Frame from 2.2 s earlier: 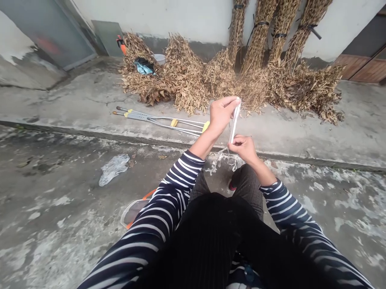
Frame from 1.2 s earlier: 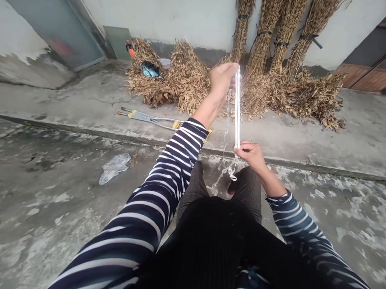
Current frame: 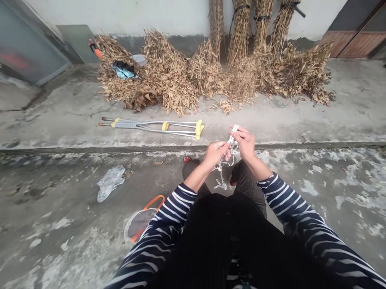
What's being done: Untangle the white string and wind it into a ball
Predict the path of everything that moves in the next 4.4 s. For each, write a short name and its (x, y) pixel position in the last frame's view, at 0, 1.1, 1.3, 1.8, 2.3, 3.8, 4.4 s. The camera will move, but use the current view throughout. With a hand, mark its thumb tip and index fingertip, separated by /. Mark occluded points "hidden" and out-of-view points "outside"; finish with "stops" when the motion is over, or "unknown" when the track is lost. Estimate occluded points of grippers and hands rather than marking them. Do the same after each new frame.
white string: (230, 144) (235, 138) (235, 137) (231, 142) (232, 142) (234, 155) (231, 147)
left hand: (232, 143)/(230, 148) (241, 131)/(239, 127) (242, 131)/(239, 130) (231, 140)/(232, 141) (235, 145)/(233, 148) (230, 146)/(232, 141) (235, 132)/(236, 138)
right hand: (230, 130)/(229, 136) (239, 115)/(239, 126) (236, 118)/(238, 127) (237, 122)/(239, 121) (239, 120)/(241, 117) (241, 116)/(242, 116) (236, 124)/(239, 124)

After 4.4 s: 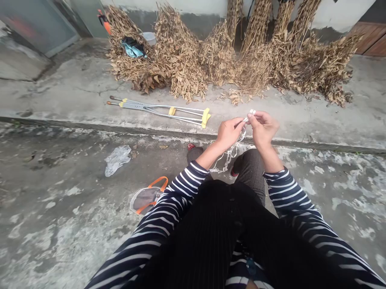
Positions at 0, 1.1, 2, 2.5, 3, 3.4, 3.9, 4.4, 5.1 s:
white string: (239, 136) (243, 135) (239, 132) (242, 135) (241, 134) (241, 129) (239, 124) (242, 124) (243, 125)
left hand: (245, 122)/(245, 129) (241, 126)/(243, 132) (240, 123)/(242, 128) (246, 127)/(244, 133) (238, 133)/(241, 135) (237, 138)/(239, 142) (221, 128)/(221, 133) (243, 123)/(245, 118) (249, 122)/(244, 127)
right hand: (247, 113)/(250, 114) (242, 123)/(247, 128) (244, 124)/(248, 126) (245, 126)/(249, 128) (245, 127)/(249, 127) (251, 115)/(257, 116) (250, 121)/(255, 120) (243, 119)/(246, 119) (239, 114)/(249, 113)

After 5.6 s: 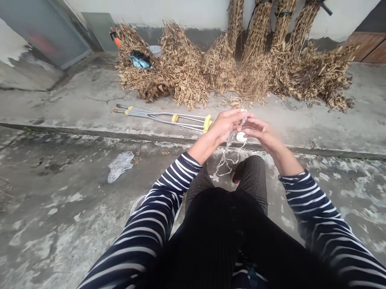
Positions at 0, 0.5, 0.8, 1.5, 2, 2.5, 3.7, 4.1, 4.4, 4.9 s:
white string: (235, 135) (242, 117) (232, 125) (242, 118) (239, 119) (238, 122) (235, 106) (236, 109) (213, 131) (230, 117)
left hand: (249, 112)/(250, 116) (219, 85)/(220, 87) (208, 86)/(210, 85) (252, 105)/(254, 104) (248, 103)/(247, 104) (246, 92)/(246, 91) (160, 63)/(166, 58) (160, 60)/(165, 59) (194, 39)/(201, 44) (220, 40)/(226, 43)
right hand: (243, 129)/(241, 121) (268, 137)/(269, 141) (271, 157)/(267, 151) (247, 112)/(244, 110) (236, 116)/(240, 118) (232, 126)/(240, 133) (304, 135)/(295, 142) unknown

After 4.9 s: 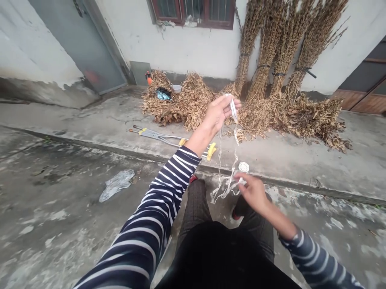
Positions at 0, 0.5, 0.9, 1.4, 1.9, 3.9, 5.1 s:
white string: (235, 149) (238, 136) (252, 136) (247, 146) (237, 145) (222, 126) (251, 136)
left hand: (231, 94)/(235, 96) (250, 95)/(254, 97) (256, 103)/(258, 106) (254, 107)/(256, 109) (245, 99)/(249, 99) (163, 90)/(169, 92) (252, 112)/(252, 117)
right hand: (241, 181)/(234, 175) (246, 153)/(245, 148) (248, 136)/(245, 138) (245, 148)/(242, 150) (234, 167)/(240, 169) (300, 155)/(295, 163) (249, 140)/(249, 139)

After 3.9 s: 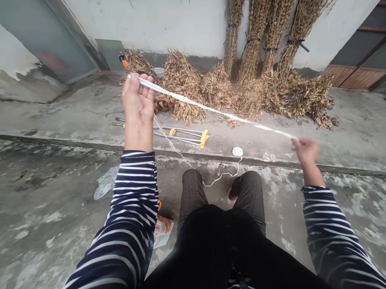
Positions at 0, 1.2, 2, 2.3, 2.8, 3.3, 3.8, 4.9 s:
white string: (211, 110) (241, 119) (237, 120) (238, 119) (234, 123) (232, 129) (240, 145) (242, 124)
left hand: (136, 71)/(144, 73) (242, 92)/(242, 97) (233, 90)/(234, 96) (234, 88)/(234, 94) (226, 82)/(228, 87) (220, 85)/(222, 88) (219, 123)/(221, 131) (216, 157)/(215, 162)
right hand: (292, 136)/(286, 144) (239, 123)/(240, 122) (238, 128)/(239, 127) (236, 126)/(241, 126) (233, 133)/(237, 133) (231, 140)/(236, 140) (232, 135)/(237, 134) (278, 79)/(279, 85)

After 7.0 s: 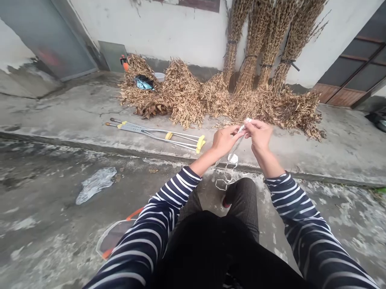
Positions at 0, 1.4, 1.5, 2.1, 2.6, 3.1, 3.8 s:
white string: (236, 138) (237, 149) (237, 150) (237, 150) (239, 148) (242, 147) (241, 146)
left hand: (244, 133)/(242, 134) (243, 141)/(240, 147) (241, 141)/(239, 147) (235, 150)/(236, 154) (233, 154)/(233, 158) (238, 154)/(241, 155) (239, 147)/(239, 153)
right hand: (242, 119)/(245, 125) (240, 138)/(244, 139) (240, 139)/(243, 139) (241, 140)/(245, 140) (247, 137)/(251, 138) (252, 134)/(255, 128) (246, 140)/(254, 128)

